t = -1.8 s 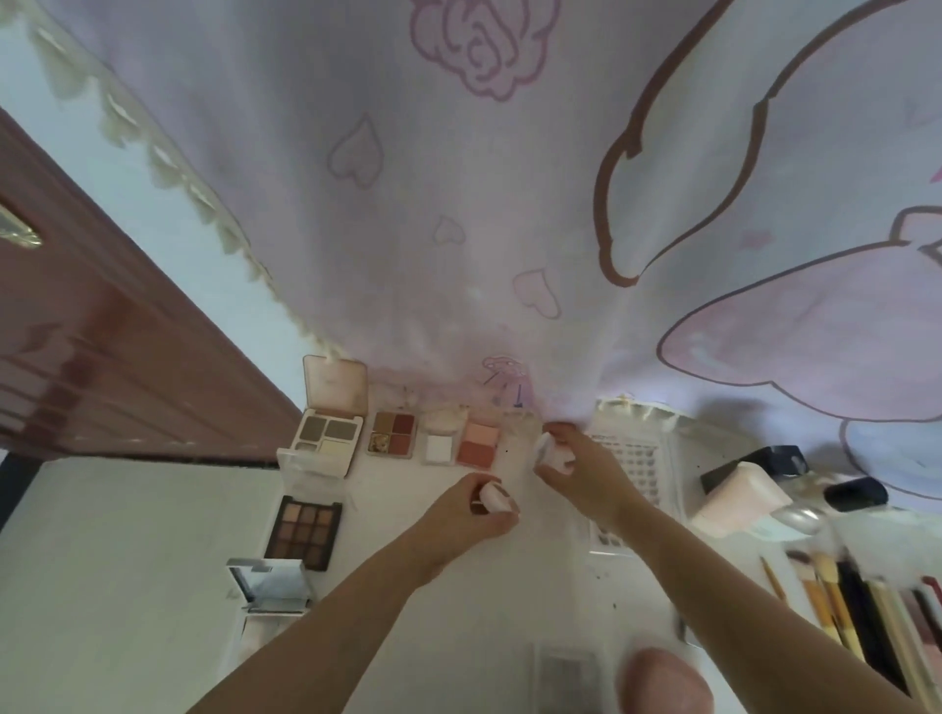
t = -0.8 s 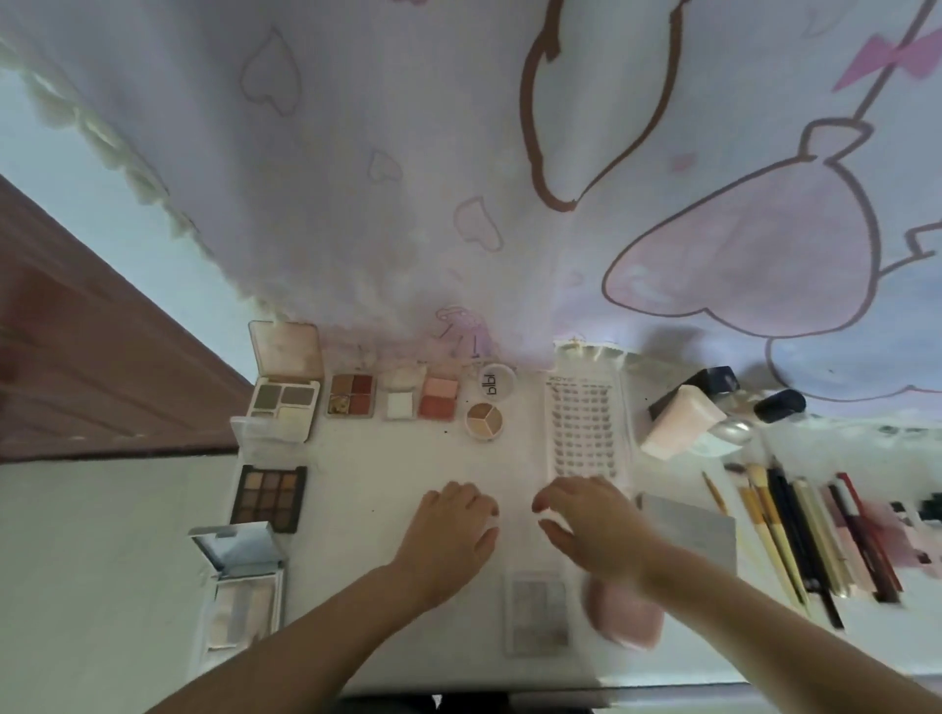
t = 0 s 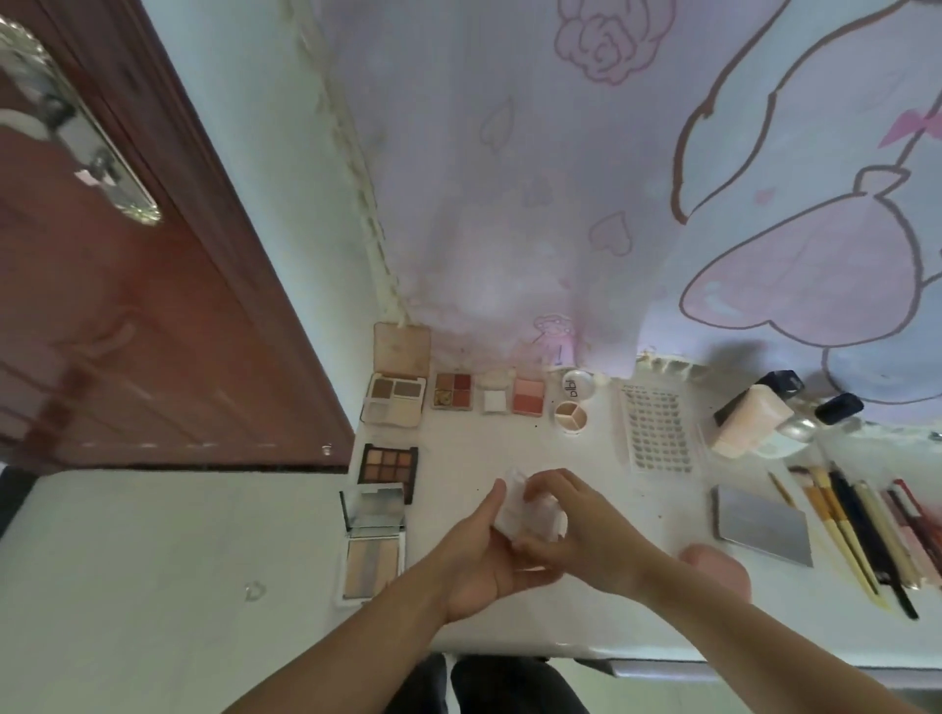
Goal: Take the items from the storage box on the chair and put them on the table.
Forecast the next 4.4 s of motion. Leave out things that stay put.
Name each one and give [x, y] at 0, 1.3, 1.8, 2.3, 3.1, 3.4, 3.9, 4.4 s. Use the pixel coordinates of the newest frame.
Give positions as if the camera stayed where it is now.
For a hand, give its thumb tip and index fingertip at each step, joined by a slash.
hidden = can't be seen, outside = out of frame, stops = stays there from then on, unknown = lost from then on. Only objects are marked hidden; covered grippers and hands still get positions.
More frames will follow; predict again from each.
clear square eyeshadow palette: [527, 511] [449, 458] stops
pink cushion compact: [717, 571] [717, 571] [702, 587] [596, 522] [447, 555] stops
silver rectangular powder compact: [762, 526] [762, 526] [762, 526] [762, 526] [762, 526] [762, 526] [775, 524] [732, 496]
left hand: [503, 481]/[548, 500] [500, 487]/[508, 488] [683, 571]/[705, 576] [587, 491]/[610, 513] [433, 580]/[456, 585] [439, 592]/[453, 595] [664, 516]/[677, 515] [713, 481]/[726, 497]
right hand: [513, 541]/[520, 495] [508, 383]/[499, 387] [698, 617]/[691, 552] [581, 543]/[581, 466] [441, 477]/[443, 488] [451, 481]/[443, 480] [721, 480]/[706, 460] [735, 525]/[729, 494]

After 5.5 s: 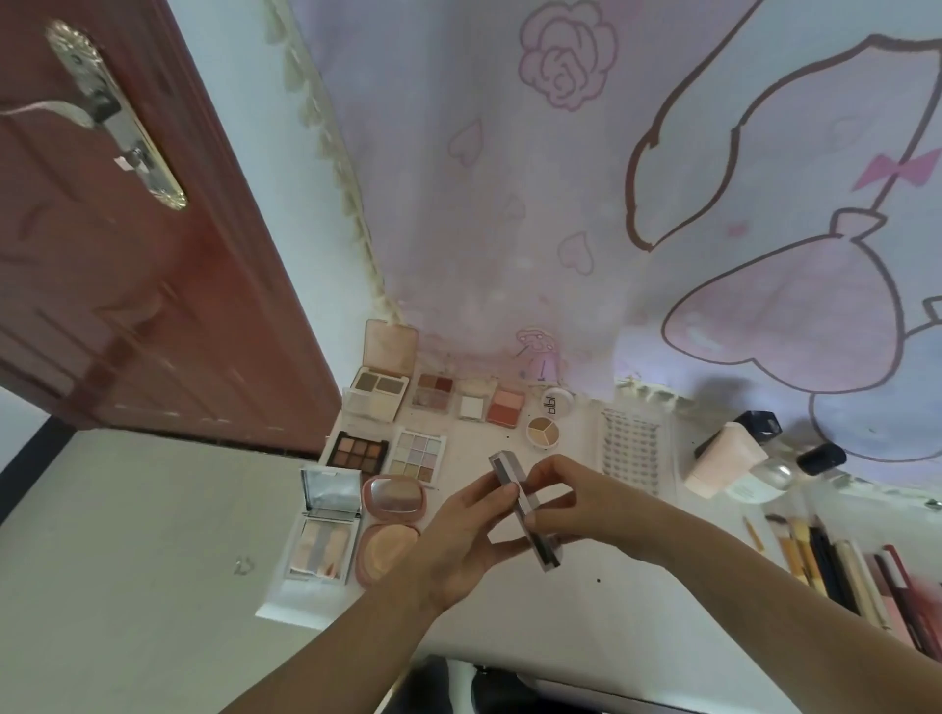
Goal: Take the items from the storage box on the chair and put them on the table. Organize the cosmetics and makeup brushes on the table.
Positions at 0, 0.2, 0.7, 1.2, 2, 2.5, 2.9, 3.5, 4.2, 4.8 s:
silver rectangular powder compact: [524, 511] [526, 514] [497, 475] [489, 455] stops
clear false eyelash case: [633, 449] [633, 449] [633, 449] [633, 449] [631, 458] [622, 522] [559, 571] [487, 552] [483, 542] [483, 542]
peach cosmetic tube: [724, 459] [724, 459] [724, 459] [724, 459] [724, 459] [724, 459] [724, 459] [724, 459] [700, 493] [683, 496]
peach tube cap: hidden hidden hidden hidden hidden [721, 541] [721, 541] [721, 541] [722, 527] [726, 514]
left hand: [520, 490]/[536, 470] [506, 494]/[528, 483] [489, 503]/[495, 498] [484, 477]/[485, 474] [661, 466]/[601, 436] [657, 545]/[607, 493] [483, 566]/[486, 536] [406, 543]/[414, 539] [533, 501]/[532, 470] [681, 540]/[684, 494]
right hand: [520, 520]/[519, 485] [535, 513]/[526, 488] [518, 414]/[502, 412] [499, 407]/[485, 406] [676, 463]/[667, 441] [633, 525]/[604, 494] [602, 577]/[575, 566] [530, 563]/[532, 537] [720, 521]/[716, 508] [712, 509]/[712, 494]

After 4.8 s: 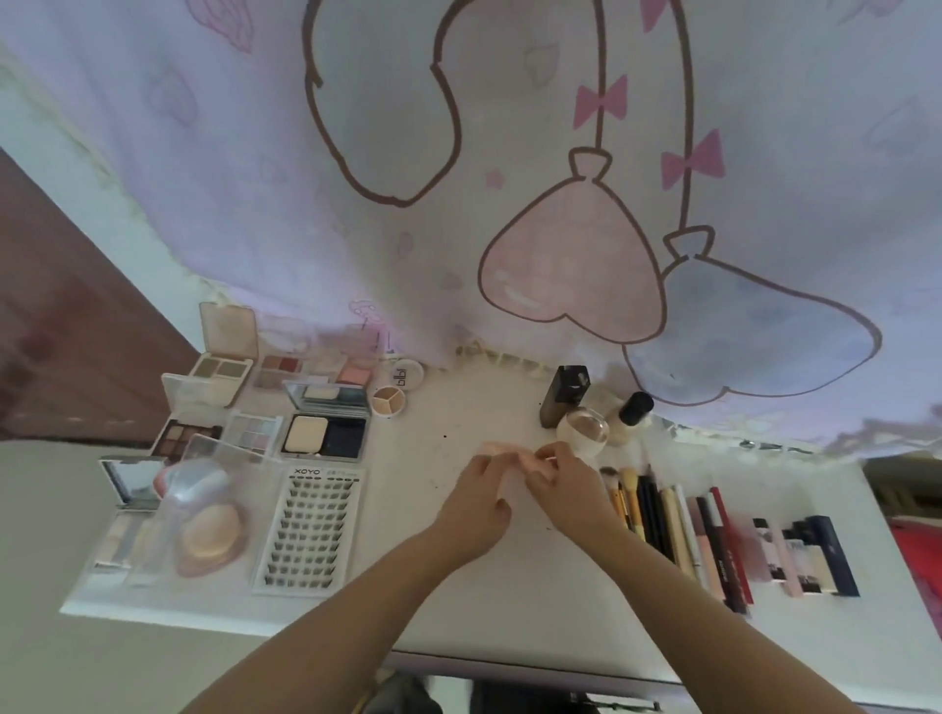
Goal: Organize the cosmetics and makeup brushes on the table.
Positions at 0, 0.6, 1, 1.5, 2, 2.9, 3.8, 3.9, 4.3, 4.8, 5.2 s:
peach cosmetic tube: [509, 456] [424, 495] [408, 482] [442, 388] stops
peach tube cap: [546, 470] [451, 451] [495, 434] [484, 385] [473, 369] stops
dark square foundation bottle: [561, 399] [561, 399] [561, 399] [561, 399] [561, 399] [467, 440] [380, 423] [383, 420] stops
black square bottle cap: [573, 380] [573, 380] [573, 380] [573, 380] [554, 393] [507, 426] [424, 432] stops
white rounded cosmetic bottle: [581, 433] [581, 433] [581, 433] [581, 433] [581, 433] [581, 433] [581, 433] [581, 433] [559, 431] [529, 429] [494, 432]
shiny rose-gold bottle cap: [587, 424] [587, 424] [587, 424] [587, 424] [587, 424] [587, 424] [587, 424] [587, 424] [572, 421] [552, 418] [530, 414]
left hand: [499, 499]/[512, 454] [438, 464]/[436, 479] [411, 473]/[421, 462] [430, 393]/[429, 381] [469, 413]/[477, 385] [489, 454]/[479, 431] [392, 427]/[379, 414] [396, 426]/[380, 415] [443, 427]/[440, 397] [541, 452]/[513, 395] [507, 447]/[507, 432]
right hand: [528, 466]/[536, 452] [443, 443]/[430, 452] [490, 429]/[476, 413] [487, 382]/[492, 381] [537, 330]/[528, 326] [491, 441]/[506, 427] [428, 440]/[431, 418] [429, 444]/[429, 421] [548, 392]/[545, 370] [542, 399]/[550, 414] [512, 383]/[532, 421]

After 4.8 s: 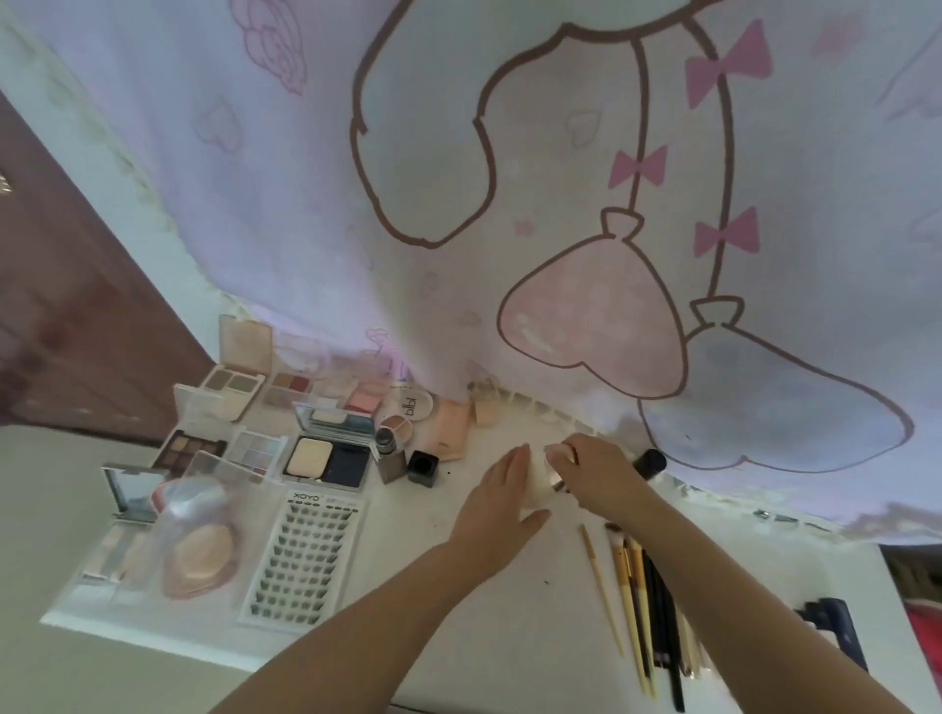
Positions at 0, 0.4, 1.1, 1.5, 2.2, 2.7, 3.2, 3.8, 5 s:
white rounded cosmetic bottle: [536, 477] [501, 482] [481, 492] [472, 512] [518, 407] stops
shiny rose-gold bottle cap: [561, 468] [540, 466] [527, 456] [522, 486] [543, 434] [537, 425] stops
beige foundation bottle: hidden hidden hidden hidden hidden hidden [621, 483] [500, 443] [489, 472]
black cap with applicator wand: [649, 464] hidden hidden hidden hidden hidden [649, 464] [546, 431] [554, 438]
left hand: [546, 502]/[522, 439] [513, 501]/[515, 482] [477, 456]/[507, 479] [483, 470]/[498, 512] [520, 410]/[509, 391] [526, 444]/[516, 412] [632, 493]/[623, 480] [511, 462]/[502, 430] [506, 459]/[514, 477]
right hand: [552, 447]/[559, 463] [524, 433]/[541, 473] [540, 435]/[507, 426] [518, 488]/[498, 470] [545, 428]/[548, 428] [602, 419]/[590, 417] [639, 456]/[649, 462] [540, 402]/[551, 431] [547, 428]/[527, 421]

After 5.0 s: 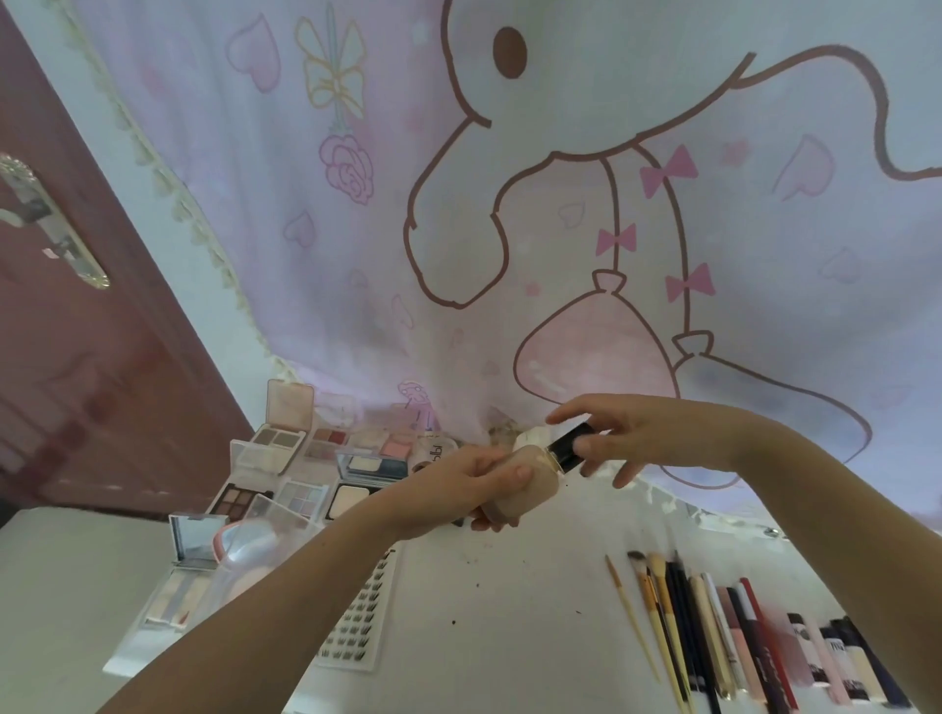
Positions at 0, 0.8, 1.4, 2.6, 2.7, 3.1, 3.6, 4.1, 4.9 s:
black cap with applicator wand: [573, 446] [583, 430] [620, 422] [545, 488] stops
thin yellow makeup brush: [630, 611] [630, 611] [630, 611] [630, 611] [630, 611] [630, 611] [606, 570] [445, 578] [406, 598]
yellow makeup brush with dark bristles: [656, 618] [656, 618] [656, 618] [656, 618] [656, 618] [656, 618] [653, 632] [507, 593] [441, 594]
left hand: [535, 466]/[543, 484] [525, 466]/[534, 464] [512, 486]/[510, 482] [530, 472]/[508, 464] [530, 473]/[506, 461] [569, 571]/[565, 571] [609, 583]/[590, 573] [443, 586]/[431, 580] [575, 580]/[567, 581]
right hand: [566, 438]/[549, 437] [577, 424]/[570, 431] [624, 413]/[614, 428] [545, 496]/[548, 480] [545, 499]/[552, 477] [641, 548]/[631, 551] [635, 576]/[645, 576] [500, 562]/[513, 575] [632, 548]/[633, 559]

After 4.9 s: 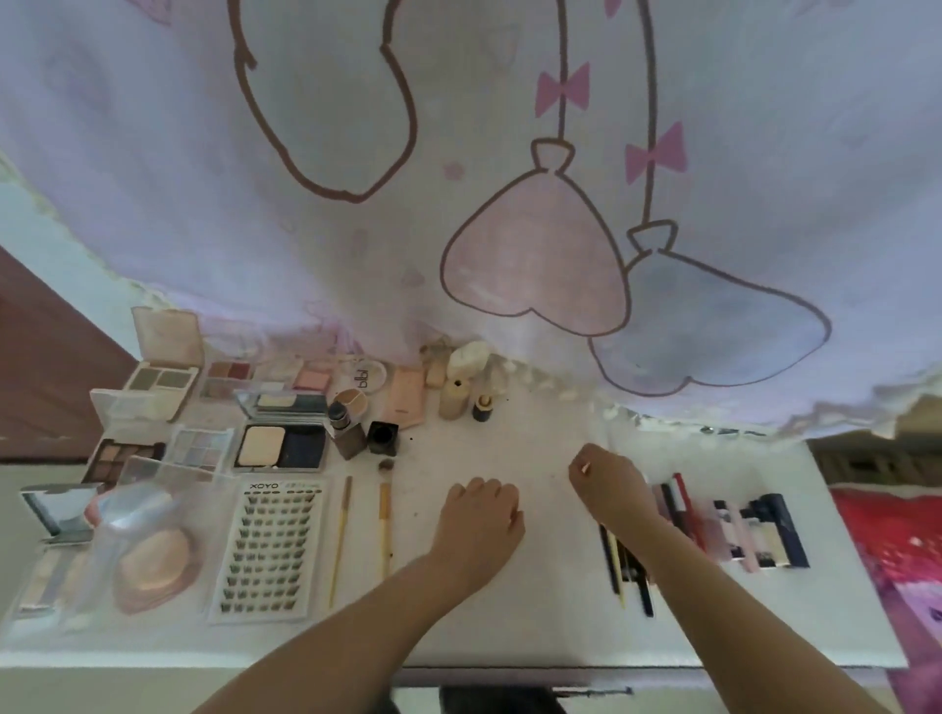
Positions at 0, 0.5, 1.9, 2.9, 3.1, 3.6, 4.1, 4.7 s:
thin black-handled makeup brush: [608, 556] [593, 536] [384, 552] stops
yellow makeup brush with fluffy tan bristles: [617, 567] [640, 511] [423, 527] stops
black makeup pencil: [631, 533] [631, 533] [631, 533] [606, 493] [582, 505] [459, 528] [438, 499] [418, 533]
small black pencil cap: hidden hidden hidden [624, 457] [602, 468] [519, 482] [465, 512] [435, 519]
left hand: [519, 501]/[510, 501] [579, 489]/[565, 484] [610, 520]/[592, 516] [595, 499]/[598, 513] [569, 500]/[583, 529] [460, 526]/[469, 537] [423, 512]/[419, 508] [591, 518]/[577, 513]
right hand: [576, 461]/[577, 470] [600, 476]/[604, 475] [630, 476]/[627, 491] [600, 449]/[596, 481] [587, 447]/[583, 475] [517, 476]/[508, 480] [460, 504]/[473, 512] [598, 473]/[610, 480]

